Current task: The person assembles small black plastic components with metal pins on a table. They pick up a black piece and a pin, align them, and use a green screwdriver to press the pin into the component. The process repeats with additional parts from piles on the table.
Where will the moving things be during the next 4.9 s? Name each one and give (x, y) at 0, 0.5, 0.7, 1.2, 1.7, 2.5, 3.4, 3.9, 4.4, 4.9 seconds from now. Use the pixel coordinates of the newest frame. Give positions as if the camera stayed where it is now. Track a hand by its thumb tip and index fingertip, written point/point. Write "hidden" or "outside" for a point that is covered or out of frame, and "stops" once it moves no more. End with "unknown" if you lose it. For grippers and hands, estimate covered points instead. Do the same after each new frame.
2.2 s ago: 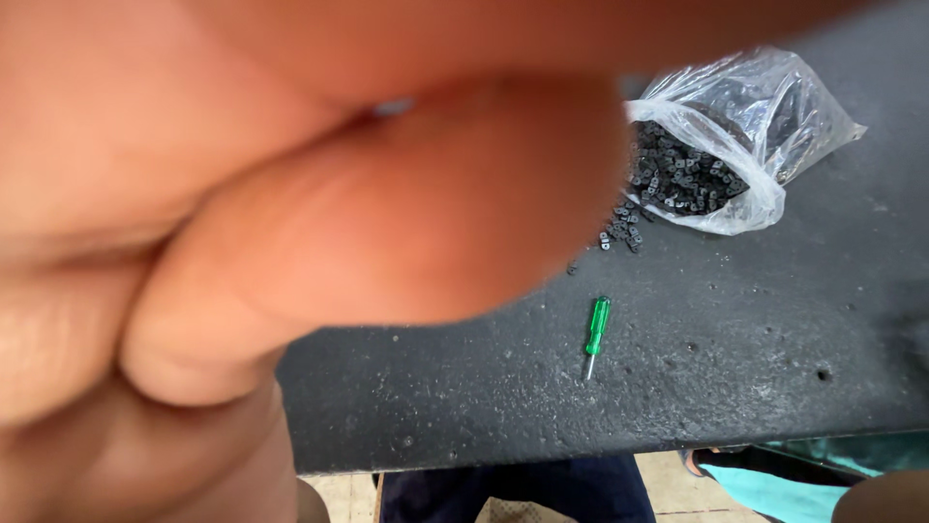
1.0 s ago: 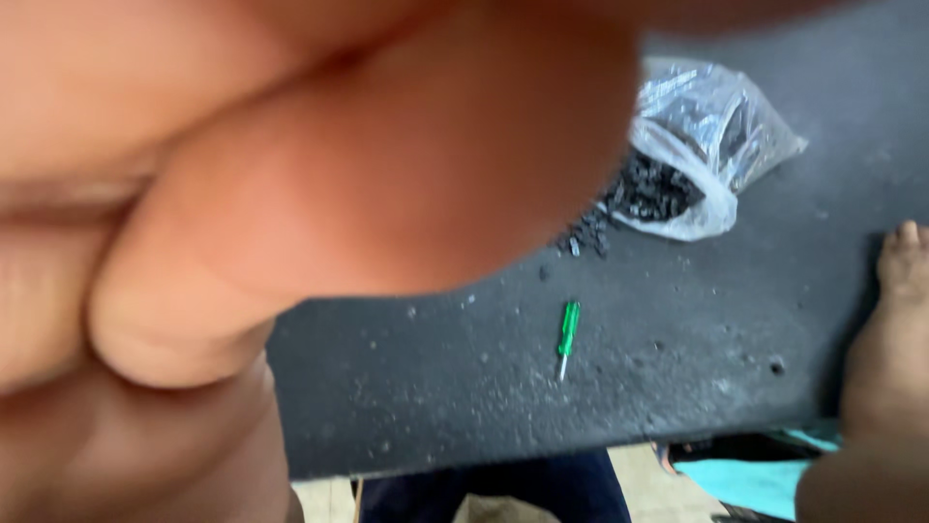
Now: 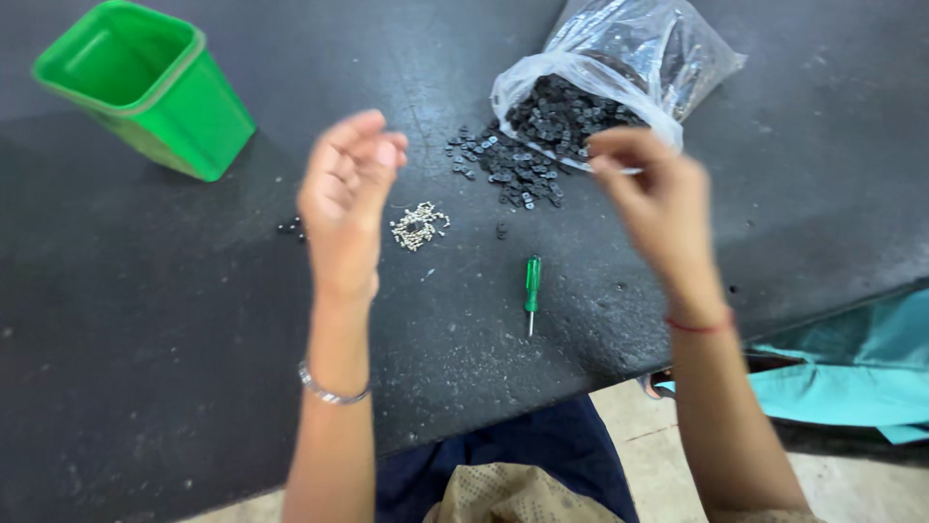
small black plastic piece: hidden hidden hidden (475, 193) (457, 209) (419, 207) (447, 207) (451, 207) (455, 208) (459, 210)
left hand: (395, 152)/(383, 118) (418, 190)/(422, 180) (416, 192)/(419, 182) (431, 198)/(428, 187) (454, 217)/(451, 193) (423, 208)/(417, 193) (444, 212)/(439, 200) (446, 213)/(441, 200) (447, 215)/(447, 206) (452, 214)/(453, 206)
right hand: (599, 162)/(598, 147) (524, 198)/(507, 182) (519, 201)/(506, 188) (484, 194)/(480, 188) (468, 205)/(463, 197) (458, 227)/(453, 212) (458, 202)/(458, 195) (455, 207)/(458, 200) stops

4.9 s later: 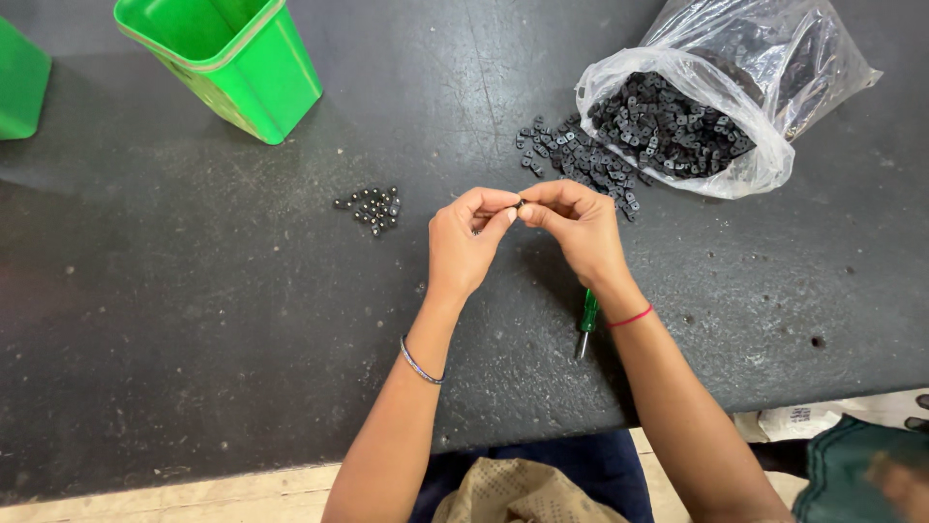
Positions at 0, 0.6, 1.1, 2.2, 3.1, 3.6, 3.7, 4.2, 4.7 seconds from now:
small black plastic piece: (518, 205) (522, 203) hidden (496, 193) (514, 199) (516, 203) (517, 203) (519, 206) (481, 184)
small metal screw pin: (523, 202) hidden hidden hidden (515, 197) (519, 200) (520, 200) (522, 203) (484, 179)
left hand: (510, 208)/(512, 199) (518, 206)/(520, 195) (484, 189)/(491, 174) (499, 195)/(495, 167) (511, 204)/(507, 195) (511, 208)/(511, 199) (511, 209)/(511, 200) (513, 210)/(511, 201) (480, 180)/(480, 170)

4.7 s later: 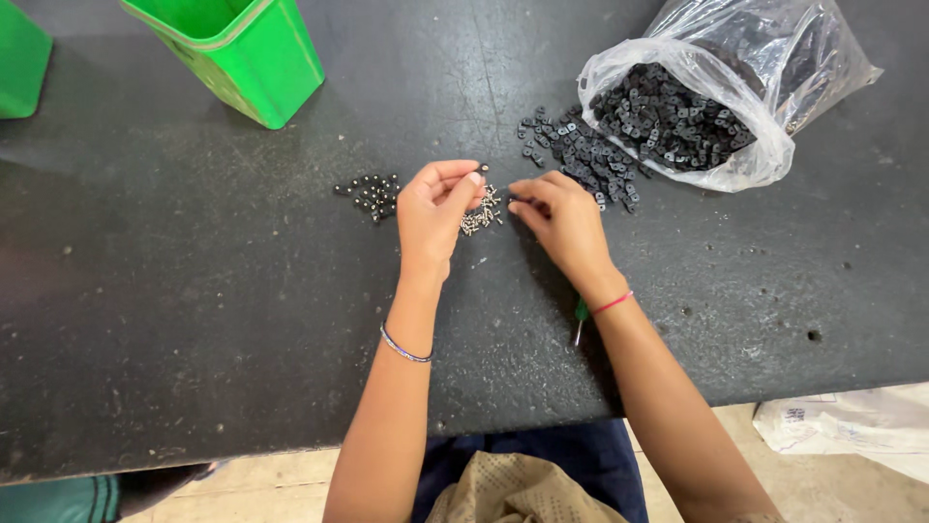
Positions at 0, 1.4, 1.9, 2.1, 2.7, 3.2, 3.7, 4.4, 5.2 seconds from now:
small black plastic piece: (480, 173) (489, 184) (491, 181) (493, 181) (511, 187) stops
left hand: (479, 168)/(480, 159) (487, 163)/(494, 157) (487, 164)/(496, 158) (494, 170)/(500, 159) (510, 178)/(513, 167) (514, 181)/(516, 173) (518, 186)/(522, 179) (513, 183)/(518, 178) (514, 179)/(515, 171)
right hand: (508, 203)/(510, 184) (519, 181)/(524, 175) (523, 191)/(526, 183) (523, 189)/(529, 180) (515, 189)/(520, 181) (517, 182)/(518, 180) (519, 184)/(514, 180) stops

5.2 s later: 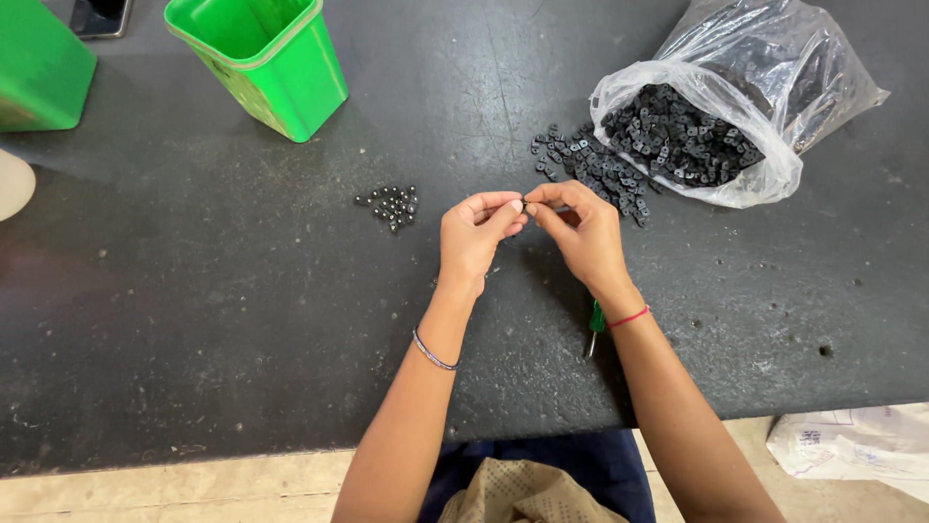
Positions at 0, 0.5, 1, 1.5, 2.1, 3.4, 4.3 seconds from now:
green screwdriver: (597, 317) (597, 317) (597, 317) (597, 317) (597, 317) (614, 223) (568, 224)
small black plastic piece: (523, 202) (526, 207) (530, 212) (531, 213) (541, 215) (542, 245) (546, 249)
small metal screw pin: hidden hidden hidden hidden (538, 217) (550, 246) (553, 249)
small metal screw pin: (525, 200) (528, 205) (533, 209) (534, 210) (548, 211) hidden hidden
left hand: (523, 194)/(524, 186) (526, 201)/(527, 191) (526, 208)/(529, 199) (526, 210)/(529, 202) (539, 221)/(540, 200) (546, 256)/(543, 239) (545, 256)/(543, 245)
right hand: (529, 204)/(528, 194) (524, 206)/(526, 194) (532, 214)/(528, 199) (532, 217)/(529, 203) (549, 213)/(544, 204) (621, 220)/(645, 185) (576, 220)/(583, 195)

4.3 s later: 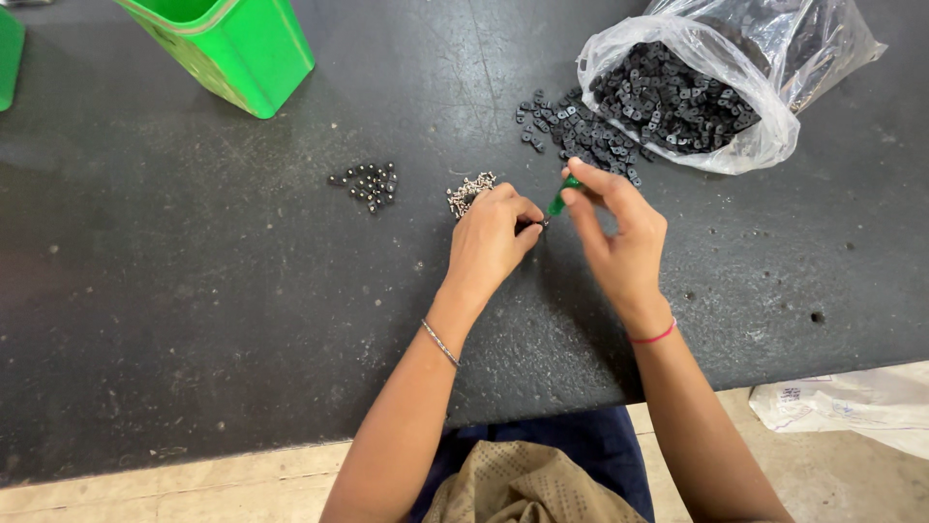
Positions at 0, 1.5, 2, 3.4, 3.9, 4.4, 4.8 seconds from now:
right hand: (570, 192)/(577, 165) (553, 181)/(577, 175) (564, 185)/(570, 179) (553, 191)/(574, 184) (566, 195)/(572, 183) (556, 193)/(577, 186) (551, 193)/(565, 180)

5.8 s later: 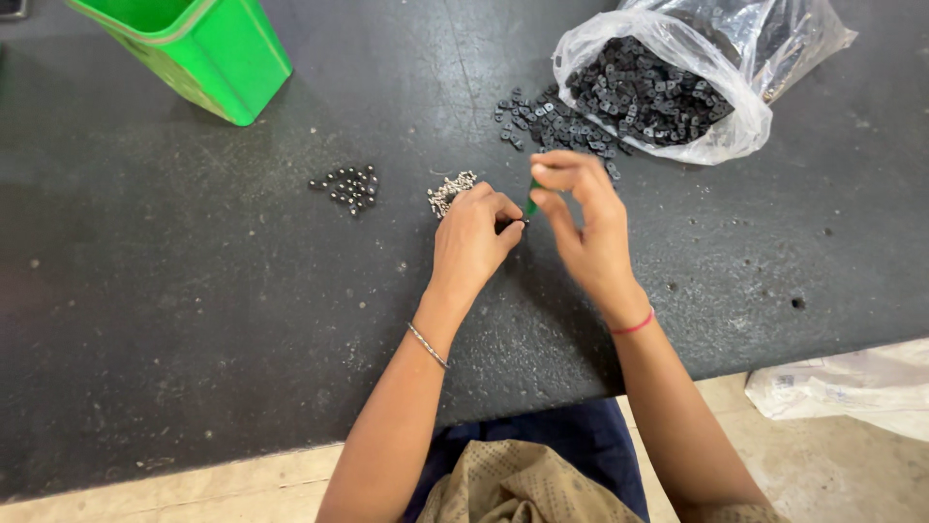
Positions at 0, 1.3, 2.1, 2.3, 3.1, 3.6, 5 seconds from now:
green screwdriver: (533, 200) (531, 202) (531, 204) (532, 200) (593, 184) (550, 197) (538, 198)
left hand: (520, 227)/(513, 219) (519, 226)/(510, 217) (519, 227)/(510, 217) (519, 226)/(511, 218) (500, 228)/(536, 213) (514, 232)/(513, 213) (513, 227)/(508, 216)
right hand: (535, 194)/(541, 179) (531, 191)/(540, 180) (530, 194)/(543, 183) (532, 193)/(541, 179) (604, 165)/(637, 155) (555, 187)/(576, 174) (548, 190)/(553, 180)

